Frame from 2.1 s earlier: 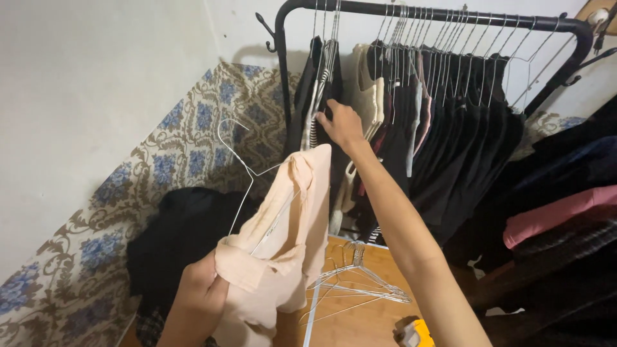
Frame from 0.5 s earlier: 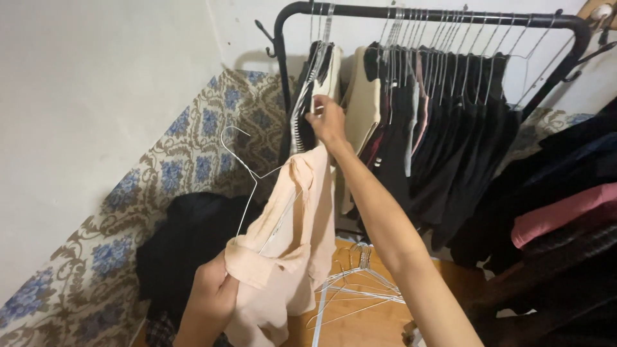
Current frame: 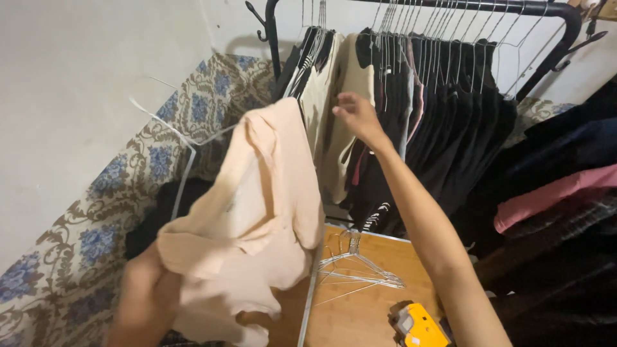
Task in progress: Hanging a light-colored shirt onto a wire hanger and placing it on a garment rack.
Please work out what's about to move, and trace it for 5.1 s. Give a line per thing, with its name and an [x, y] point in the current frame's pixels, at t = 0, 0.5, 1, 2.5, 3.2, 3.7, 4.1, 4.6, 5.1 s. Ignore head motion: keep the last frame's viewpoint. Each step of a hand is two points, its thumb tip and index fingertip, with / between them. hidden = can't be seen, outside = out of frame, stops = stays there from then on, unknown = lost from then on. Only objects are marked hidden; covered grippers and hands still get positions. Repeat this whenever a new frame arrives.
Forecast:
peach collared shirt on wire hanger: [251, 227] [249, 217] [322, 166] [298, 162] [311, 166] [309, 166] [312, 159] [347, 154] [359, 138]
beige sleeveless top: [347, 130] [357, 111] [383, 99] [345, 95] [354, 92] [362, 105] [377, 112] [384, 105] [384, 90]
left hand: [187, 257]/[202, 239] [197, 234]/[211, 206] [279, 135]/[297, 130] [268, 147]/[276, 143] [290, 137]/[293, 136] [282, 131]/[285, 124] [298, 132]/[300, 123] [351, 127]/[352, 115] [361, 81]/[357, 68]
right hand: [335, 109]/[340, 96] [361, 119]/[371, 94] [383, 117]/[390, 102] [344, 103]/[378, 87] [348, 103]/[353, 92] [389, 89]/[395, 88] [416, 87]/[419, 90] [406, 91]/[410, 93] [396, 92]/[407, 87]

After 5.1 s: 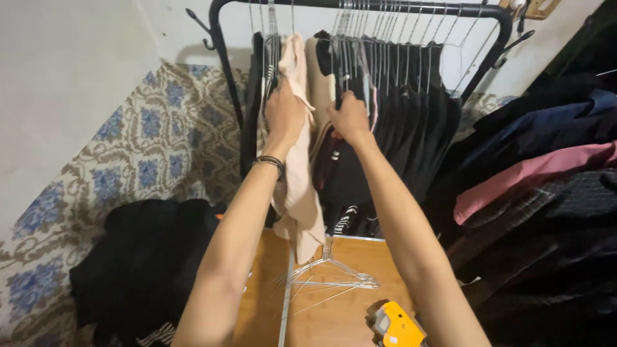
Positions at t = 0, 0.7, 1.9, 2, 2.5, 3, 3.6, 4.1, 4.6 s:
peach collared shirt on wire hanger: [299, 154] [298, 124] [306, 135] [305, 140] [304, 128] [306, 134] [315, 140] [316, 143] [310, 145]
beige sleeveless top: [321, 101] [324, 103] [328, 99] [327, 99] [328, 106] [334, 111] [349, 116] [347, 121] [334, 122]
left hand: [293, 94]/[288, 80] [285, 73]/[278, 60] [312, 97]/[294, 83] [310, 104]/[290, 89] [307, 181]/[294, 166] [313, 203]/[291, 180] [306, 237]/[286, 210] [306, 236]/[287, 211] [305, 234]/[301, 218]
right hand: [332, 103]/[344, 96] [335, 116]/[341, 107] [330, 114]/[342, 104] [328, 115]/[341, 102] [330, 140]/[346, 123] [331, 138]/[343, 135] [350, 144]/[354, 143] [345, 176]/[349, 169] [325, 195]/[329, 179]

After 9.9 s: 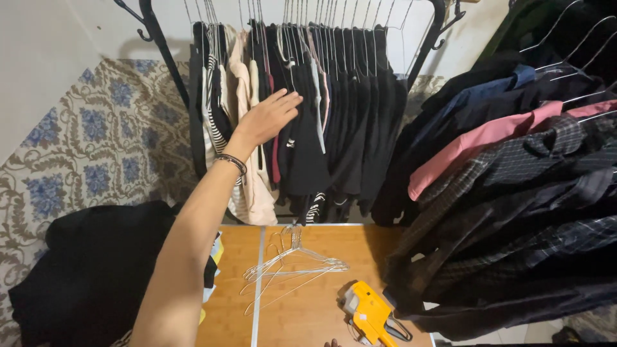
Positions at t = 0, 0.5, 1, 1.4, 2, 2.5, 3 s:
black top with white-striped trim: [297, 135] [297, 129] [288, 126] stops
plain black top: [281, 140] [280, 134] [268, 125] [267, 128] [262, 127] stops
left hand: [287, 116]/[292, 110] [289, 93]/[290, 87] [272, 86]/[271, 90] [271, 88]/[267, 86] [264, 90]/[260, 86] [263, 94]/[260, 96] [268, 101]/[257, 91]

